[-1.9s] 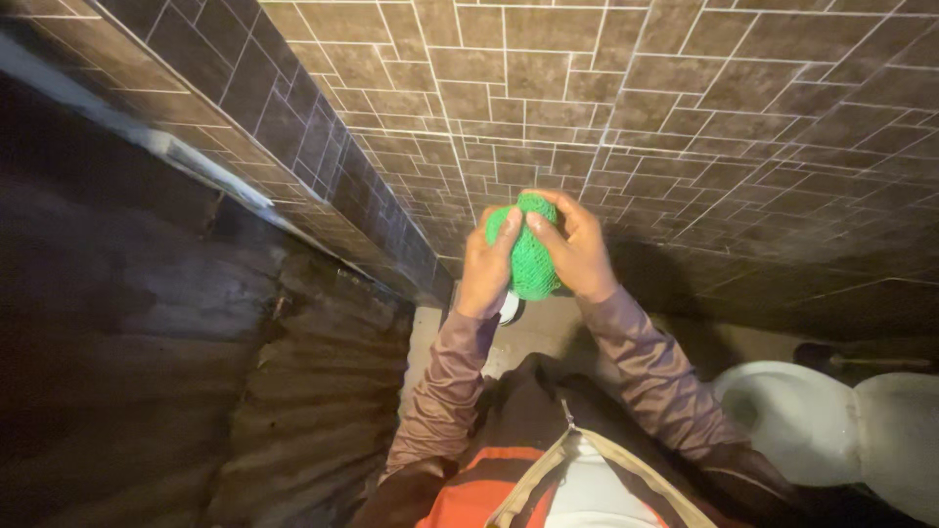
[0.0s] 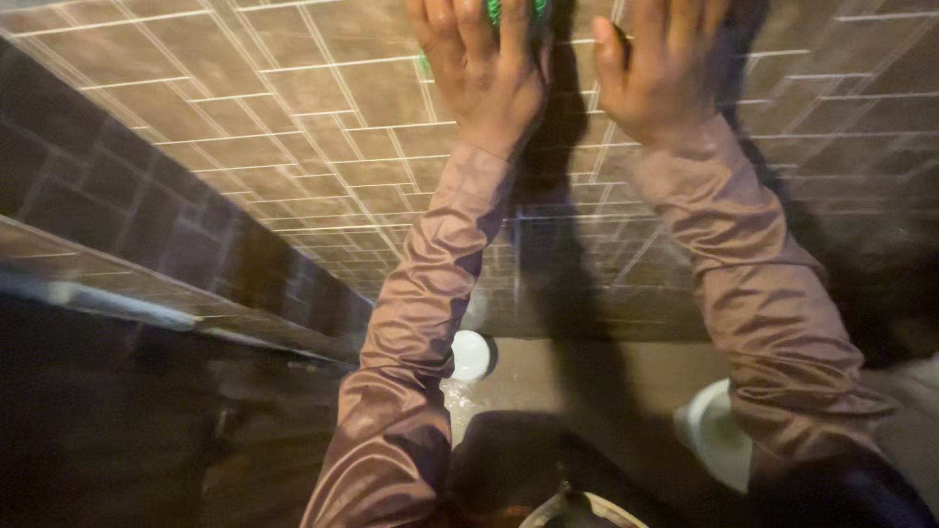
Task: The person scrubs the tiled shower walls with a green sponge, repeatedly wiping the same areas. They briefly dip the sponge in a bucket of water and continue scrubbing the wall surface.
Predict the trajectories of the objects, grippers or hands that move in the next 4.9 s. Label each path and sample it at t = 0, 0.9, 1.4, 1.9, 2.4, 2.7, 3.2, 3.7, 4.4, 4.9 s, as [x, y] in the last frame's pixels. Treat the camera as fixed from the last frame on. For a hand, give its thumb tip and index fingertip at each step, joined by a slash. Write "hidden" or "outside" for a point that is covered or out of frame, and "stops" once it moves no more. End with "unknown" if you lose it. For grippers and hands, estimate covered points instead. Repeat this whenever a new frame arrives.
green mesh sponge: [499, 15] [689, 17] [781, 18] [392, 27] [192, 80] [335, 95] [628, 50] [889, 73] [618, 78] [348, 90]
right hand: [612, 39]/outside outside [792, 104]/[873, 37] [557, 122]/[585, 47] [553, 132]/[585, 50] [542, 142]/[562, 61] [666, 143]/[706, 88] [839, 195]/[914, 152] [626, 166]/[671, 112] [532, 172]/[561, 113]

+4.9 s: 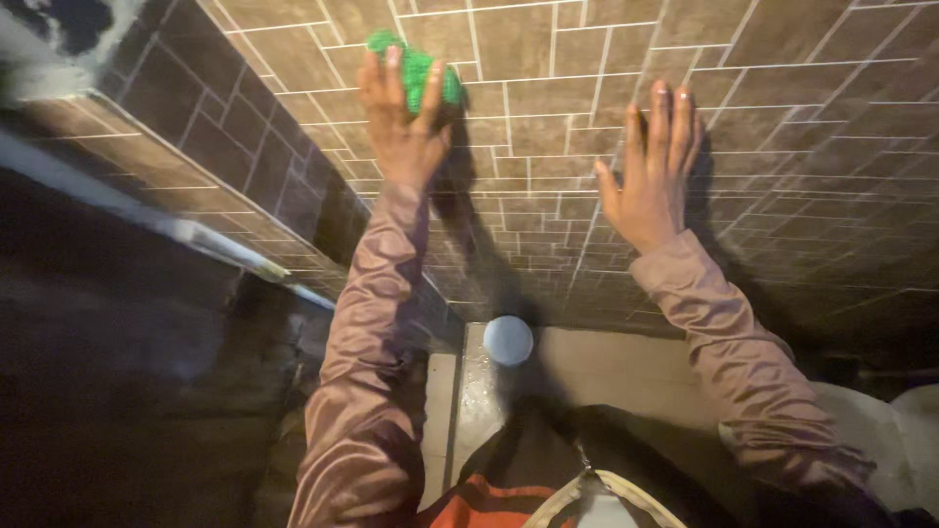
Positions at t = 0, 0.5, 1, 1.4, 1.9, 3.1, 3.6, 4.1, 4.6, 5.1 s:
green mesh sponge: [415, 75] [357, 139] [604, 143] [844, 142] [878, 188] [344, 193] [239, 36] outside outside outside
left hand: [454, 111]/[438, 67] [403, 143]/[357, 119] [613, 165]/[635, 136] [823, 183]/[898, 146] [847, 236]/[901, 202] [376, 206]/[349, 182] [281, 59]/[239, 22] outside [477, 8]/outside [894, 65]/[933, 10]
right hand: [596, 164]/[637, 102] [594, 178]/[629, 112] [632, 218]/[663, 166] [776, 256]/[840, 210] [813, 294]/[880, 259] [530, 245]/[546, 202] [570, 107]/[607, 30] [608, 15]/outside [502, 41]/outside [903, 101]/outside

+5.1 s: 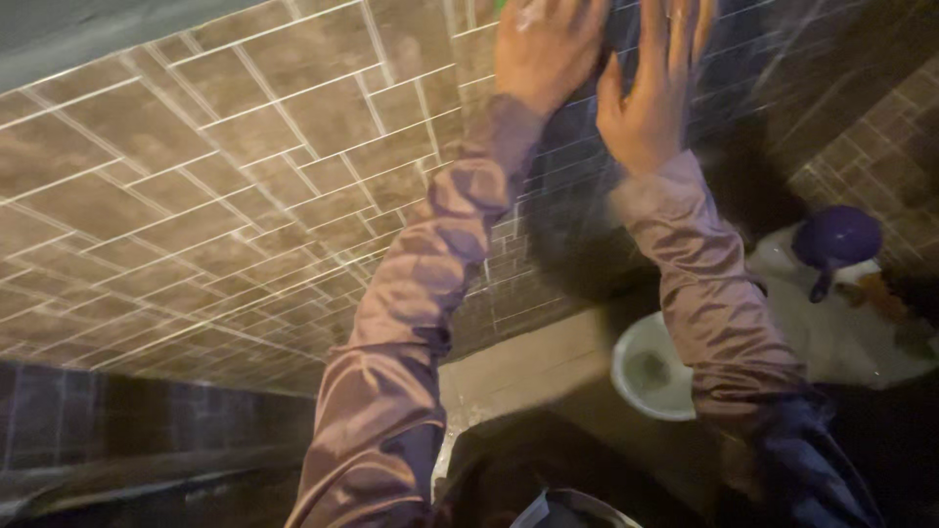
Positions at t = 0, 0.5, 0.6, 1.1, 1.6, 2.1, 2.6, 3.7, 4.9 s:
green mesh sponge: [506, 4] [562, 21] [571, 24] [351, 69] [5, 169] [69, 238] [337, 140] [575, 119] [153, 281]
left hand: [595, 39]/outside [661, 54]/[677, 9] [642, 63]/[659, 16] [367, 112]/[357, 60] [73, 181]/outside [133, 227]/[61, 218] [384, 154]/[353, 122] [571, 176]/[602, 118] [189, 275]/[138, 274]
right hand: [612, 62]/outside [691, 73]/[728, 14] [657, 73]/[692, 12] [432, 125]/[437, 64] [300, 182]/[272, 120] [308, 196]/[282, 140] [396, 188]/[388, 134] [569, 192]/[592, 144] [367, 234]/[372, 180]

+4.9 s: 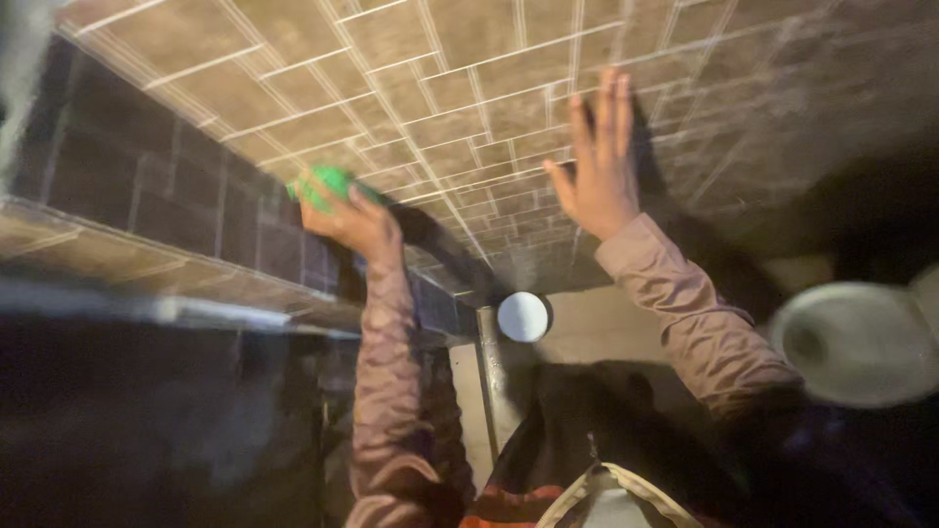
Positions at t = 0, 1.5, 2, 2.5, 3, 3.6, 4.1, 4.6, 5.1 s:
green mesh sponge: [326, 186] [678, 245] [692, 235] [646, 275] [607, 243] [555, 317] [607, 247] [663, 238] [597, 249]
purple plastic water dipper: outside outside outside outside outside [829, 43] [715, 150] [701, 225] [630, 226]
red tap handle: hidden [841, 170] [816, 133] [855, 245] [855, 245] [855, 245] [855, 245] hidden hidden
left hand: [356, 185]/[313, 178] [681, 248]/[680, 239] [699, 231]/[699, 219] [655, 269]/[653, 253] [610, 243]/[604, 231] [559, 312]/[551, 300] [620, 252]/[603, 230] [668, 255]/[678, 230] [599, 264]/[596, 238]
right hand: [548, 166]/[579, 100] [762, 233]/[772, 226] [809, 135]/[810, 150] [719, 228]/[729, 226] [710, 164]/[717, 152] [756, 122]/[766, 122] [701, 247]/[705, 244] [714, 303]/[719, 300] [654, 290]/[657, 286]

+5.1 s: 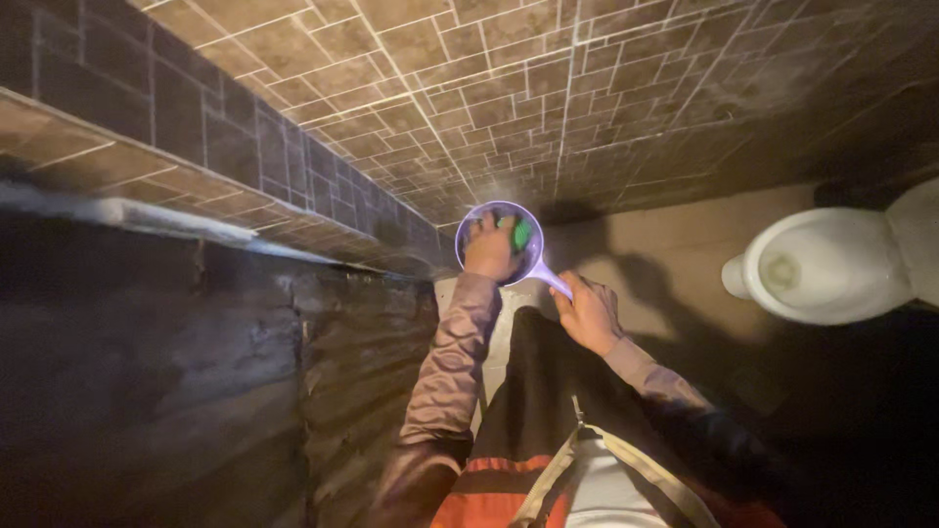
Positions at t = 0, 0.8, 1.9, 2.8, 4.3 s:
green mesh sponge: [512, 233] [506, 250] [517, 244] [544, 205] [400, 265]
purple plastic water dipper: [500, 243] [472, 260] [503, 272] [564, 221] outside
left hand: [513, 250]/[511, 221] [509, 262]/[512, 230] [525, 206]/[531, 220] [553, 182]/[549, 208] [387, 252]/[393, 246]
right hand: [551, 294]/[556, 289] [543, 294]/[544, 288] [568, 305]/[574, 298] [594, 283]/[599, 278] [710, 60]/[735, 50]

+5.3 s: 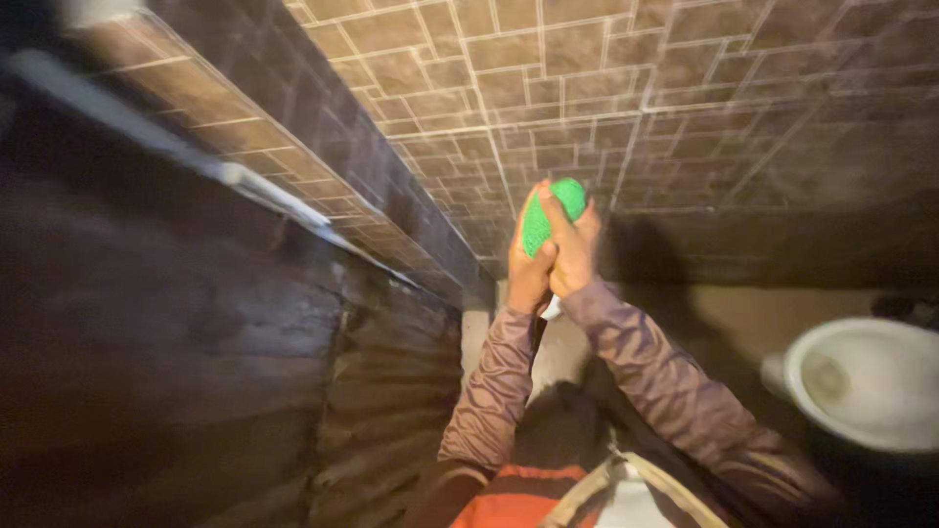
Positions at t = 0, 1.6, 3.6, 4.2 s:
green mesh sponge: [552, 214] hidden hidden outside
right hand: [549, 199]/[550, 198] outside outside outside

